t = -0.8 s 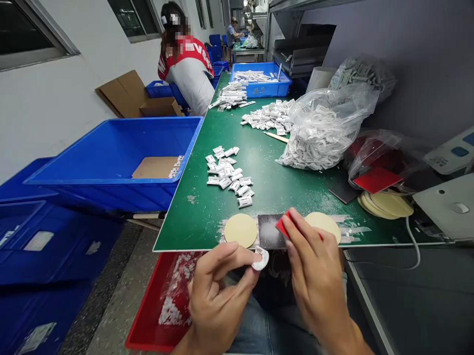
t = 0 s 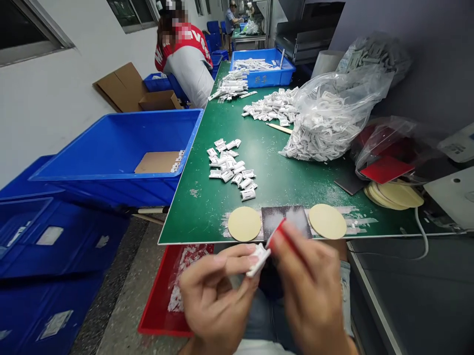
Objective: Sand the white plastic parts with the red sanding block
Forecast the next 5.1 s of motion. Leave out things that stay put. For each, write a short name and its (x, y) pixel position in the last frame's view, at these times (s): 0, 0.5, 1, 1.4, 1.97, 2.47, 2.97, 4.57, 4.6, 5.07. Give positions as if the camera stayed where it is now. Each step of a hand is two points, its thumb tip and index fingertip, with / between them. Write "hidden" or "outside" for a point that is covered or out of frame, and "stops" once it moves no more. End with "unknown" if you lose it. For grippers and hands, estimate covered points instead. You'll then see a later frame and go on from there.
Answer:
red sanding block: (281, 240) (297, 268) (327, 299) (318, 247) (330, 255) (321, 252) (310, 243) (326, 284) (321, 290) (317, 242)
white plastic part: (258, 260) (268, 277) (273, 281) (278, 278) (278, 291) (286, 293) (290, 301) (278, 269) (278, 270) (275, 284)
left hand: (258, 267)/(221, 260) (263, 265)/(265, 276) (278, 288)/(266, 270) (273, 280)/(269, 279) (264, 306)/(276, 304) (279, 297)/(278, 288) (285, 302)/(279, 291) (273, 276)/(273, 271) (272, 276)/(274, 271) (262, 307)/(273, 306)
right hand: (293, 263)/(280, 235) (258, 311)/(265, 298) (337, 323)/(344, 286) (319, 278)/(297, 260) (320, 271)/(298, 255) (325, 275)/(304, 255) (316, 272)/(292, 261) (323, 312)/(302, 268) (323, 312)/(302, 268) (318, 276)/(301, 252)

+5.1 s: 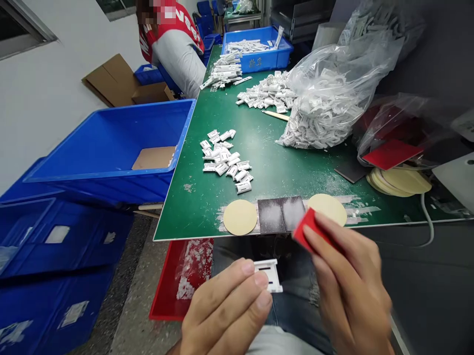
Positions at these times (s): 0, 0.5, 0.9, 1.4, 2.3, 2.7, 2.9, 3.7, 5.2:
red sanding block: (313, 232) (316, 221) (314, 247) (284, 242) (381, 246) (393, 262) (361, 252) (263, 282) (287, 229)
white plastic part: (267, 276) (268, 285) (272, 271) (273, 280) (326, 150) hidden hidden hidden hidden
white plastic part: (244, 166) (244, 166) (244, 166) (244, 166) hidden hidden (246, 162) (254, 251) (247, 248)
left hand: (253, 301)/(265, 300) (251, 314)/(263, 313) (263, 278)/(253, 276) (268, 277)/(264, 266) (340, 132)/(328, 127) (271, 93)/(269, 89) (254, 160)/(249, 154) (249, 245)/(256, 241) (242, 258)/(228, 240)
right hand: (314, 266)/(293, 244) (311, 256)/(290, 239) (325, 265)/(309, 229) (308, 278)/(287, 254) (386, 270)/(362, 227) (413, 260)/(377, 230) (389, 249)/(359, 219) (288, 271)/(274, 258) (284, 244)/(273, 225)

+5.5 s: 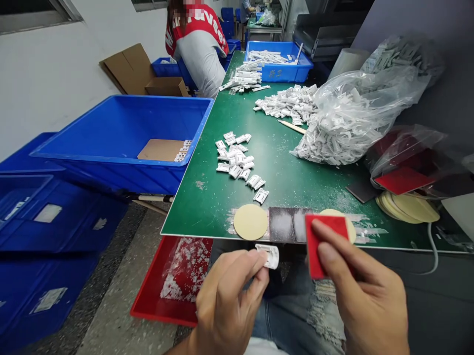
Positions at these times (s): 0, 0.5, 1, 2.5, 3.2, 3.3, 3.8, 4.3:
red sanding block: (327, 246) (315, 279) (302, 306) (319, 311) (328, 263) (322, 235) (331, 251) (325, 231)
white plastic part: (267, 256) (270, 275) (275, 265) (280, 280) (280, 288) (280, 282) (285, 280) (294, 293)
left hand: (259, 269)/(258, 256) (268, 273)/(254, 262) (275, 271)/(250, 257) (270, 284)/(276, 285) (268, 299)/(278, 306) (269, 289)/(271, 297) (281, 285)/(275, 276) (292, 292)/(278, 285)
right hand: (300, 256)/(298, 236) (305, 256)/(293, 239) (307, 281)/(290, 269) (311, 287)/(299, 261) (292, 249)/(307, 221) (296, 240)/(308, 218) (322, 248)/(314, 229) (313, 238)/(306, 230)

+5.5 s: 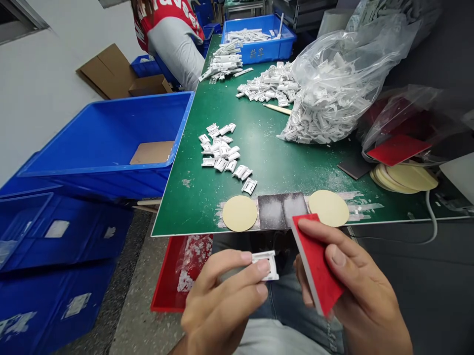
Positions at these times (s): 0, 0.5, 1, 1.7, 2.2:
red sanding block: (317, 263) (312, 249) (309, 237) (307, 259) (288, 295)
white plastic part: (265, 266) (264, 266) (268, 276) (269, 276) (265, 262)
left hand: (260, 285)/(267, 292) (256, 297)/(262, 295) (252, 300)/(262, 304) (265, 295)/(267, 313) (264, 270)/(269, 259)
right hand: (321, 240)/(290, 224) outside (296, 233)/(289, 216) (312, 251)/(301, 240) (293, 270)/(277, 249)

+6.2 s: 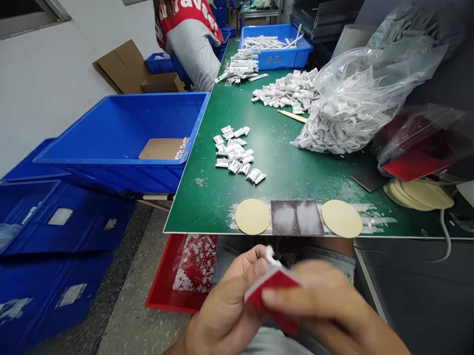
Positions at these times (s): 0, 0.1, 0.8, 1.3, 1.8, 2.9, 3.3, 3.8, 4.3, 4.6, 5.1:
red sanding block: (274, 298) (317, 231) (320, 224) (314, 302) (331, 282) (318, 226) (315, 258) (307, 328) outside hidden (417, 308)
white plastic part: (271, 258) (263, 259) (283, 273) (281, 275) (275, 269) (284, 292) (279, 278) (283, 291) outside hidden outside
left hand: (266, 256)/(264, 255) (267, 257)/(262, 255) (276, 276)/(270, 275) (280, 281)/(276, 280) (256, 291)/(273, 285) (269, 316)/(282, 314) (272, 284)/(258, 295) (274, 278)/(275, 267) outside/(265, 316) unknown
right hand: (295, 281)/(282, 263) (308, 263)/(302, 242) (305, 249)/(295, 227) (304, 257)/(282, 244) (333, 260)/(309, 237) (308, 247)/(299, 216) (311, 248)/(301, 228) (325, 279)/(298, 246) outside unknown

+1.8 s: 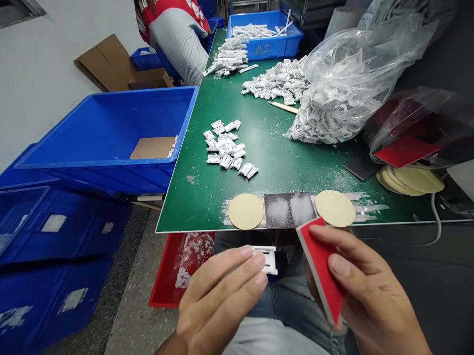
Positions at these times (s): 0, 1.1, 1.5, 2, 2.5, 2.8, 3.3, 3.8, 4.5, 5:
red sanding block: (323, 270) (310, 214) (308, 248) (298, 317) outside hidden (410, 292) (373, 217) (345, 211) (335, 203)
white plastic part: (265, 260) (272, 284) (268, 270) (268, 275) (271, 338) outside outside hidden hidden hidden
white plastic part: hidden hidden hidden hidden hidden hidden hidden (251, 168) (253, 158) (240, 141)
left hand: (249, 283)/(265, 276) (261, 308)/(273, 305) (265, 276)/(250, 287) (265, 270)/(268, 258) outside/(256, 308) unknown
right hand: (325, 249)/(301, 227) (300, 237)/(291, 207) (303, 238)/(293, 218) (316, 268)/(290, 236) outside unknown

